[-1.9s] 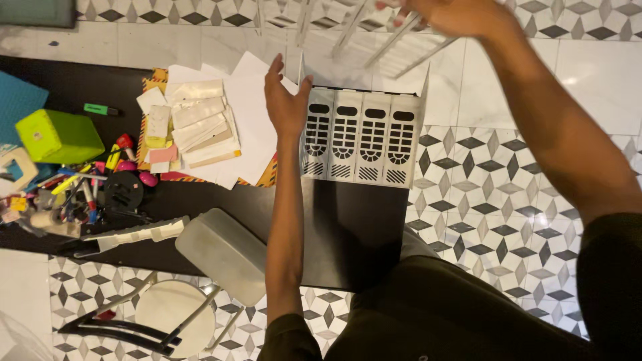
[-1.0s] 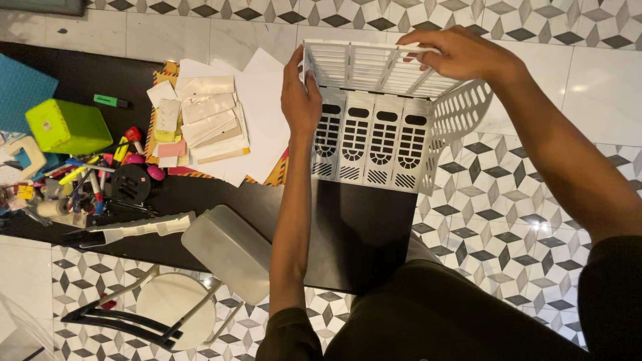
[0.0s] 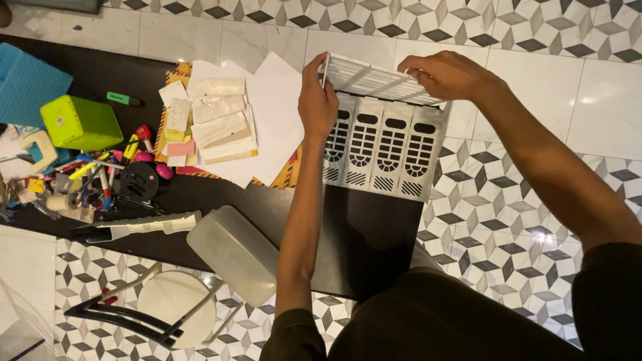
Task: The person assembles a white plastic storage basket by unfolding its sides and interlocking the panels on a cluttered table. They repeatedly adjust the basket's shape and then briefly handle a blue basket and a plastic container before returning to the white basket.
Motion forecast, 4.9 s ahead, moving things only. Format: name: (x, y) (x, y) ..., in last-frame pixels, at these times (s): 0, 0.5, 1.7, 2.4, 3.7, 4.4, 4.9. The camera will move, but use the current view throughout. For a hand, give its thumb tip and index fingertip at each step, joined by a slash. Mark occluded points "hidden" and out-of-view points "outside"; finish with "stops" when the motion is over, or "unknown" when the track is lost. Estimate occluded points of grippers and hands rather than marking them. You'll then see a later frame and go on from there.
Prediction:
white plastic basket: (377, 143) (377, 142) (378, 145) (377, 144) (364, 155) stops
white slatted basket panel: (386, 82) (391, 78) (392, 79) (391, 79) (375, 95) stops
left hand: (326, 83)/(322, 53) (322, 81)/(317, 53) (322, 85)/(320, 52) (321, 86)/(318, 53) (352, 154)/(345, 134) (358, 147)/(346, 128) (358, 146)/(346, 127)
right hand: (416, 77)/(403, 68) (402, 74)/(398, 65) (407, 73)/(382, 55) (408, 71)/(380, 54) (381, 96)/(381, 86) (387, 99)/(387, 96) (379, 99)/(379, 84)

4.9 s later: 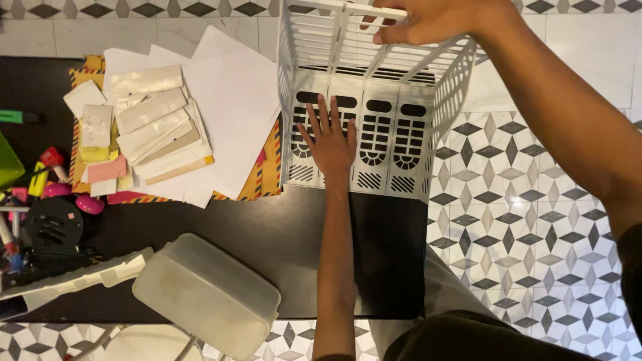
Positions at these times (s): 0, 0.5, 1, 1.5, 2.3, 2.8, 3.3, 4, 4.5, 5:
white plastic basket: (361, 132) (358, 132) (364, 131) (378, 134) (379, 141) (379, 136) (375, 135) (368, 135) (366, 131) (352, 132)
white slatted basket panel: (373, 42) (373, 41) (380, 41) (393, 42) (398, 48) (393, 48) (388, 48) (379, 48) (379, 46) (371, 42)
left hand: (351, 119)/(332, 96) (348, 118)/(329, 95) (365, 100)/(332, 76) (430, 36)/outside (502, 47)/(522, 25) (502, 42)/(515, 34) (500, 41)/(510, 33) (499, 46)/(501, 37) (483, 47)/(514, 17) (474, 35)/(470, 29)
right hand: (379, 38)/(376, 19) (412, 44)/(403, 33) (389, 23)/(382, 1) (450, 62)/(502, 5) (485, 98)/(508, 71) (484, 98)/(502, 68) (482, 99)/(494, 70) (483, 99)/(495, 63) (479, 93)/(496, 60) (426, 145)/(442, 97)

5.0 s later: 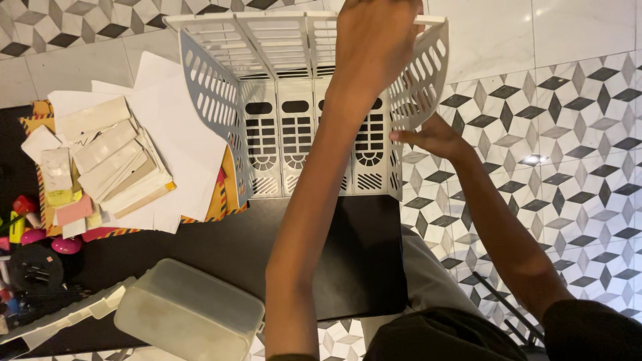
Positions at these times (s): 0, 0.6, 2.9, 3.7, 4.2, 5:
white plastic basket: (316, 134) (325, 126) (316, 131) (310, 120) stops
white slatted basket panel: (311, 45) (326, 37) (323, 26) (315, 24) stops
left hand: (412, 23)/(407, 17) (391, 91)/(387, 61) (220, 31)/(172, 9) (182, 13)/(178, 11) (183, 13)/(177, 12) (196, 18)/outside
right hand: (398, 136)/(409, 85) (449, 36)/(436, 34) outside outside outside outside

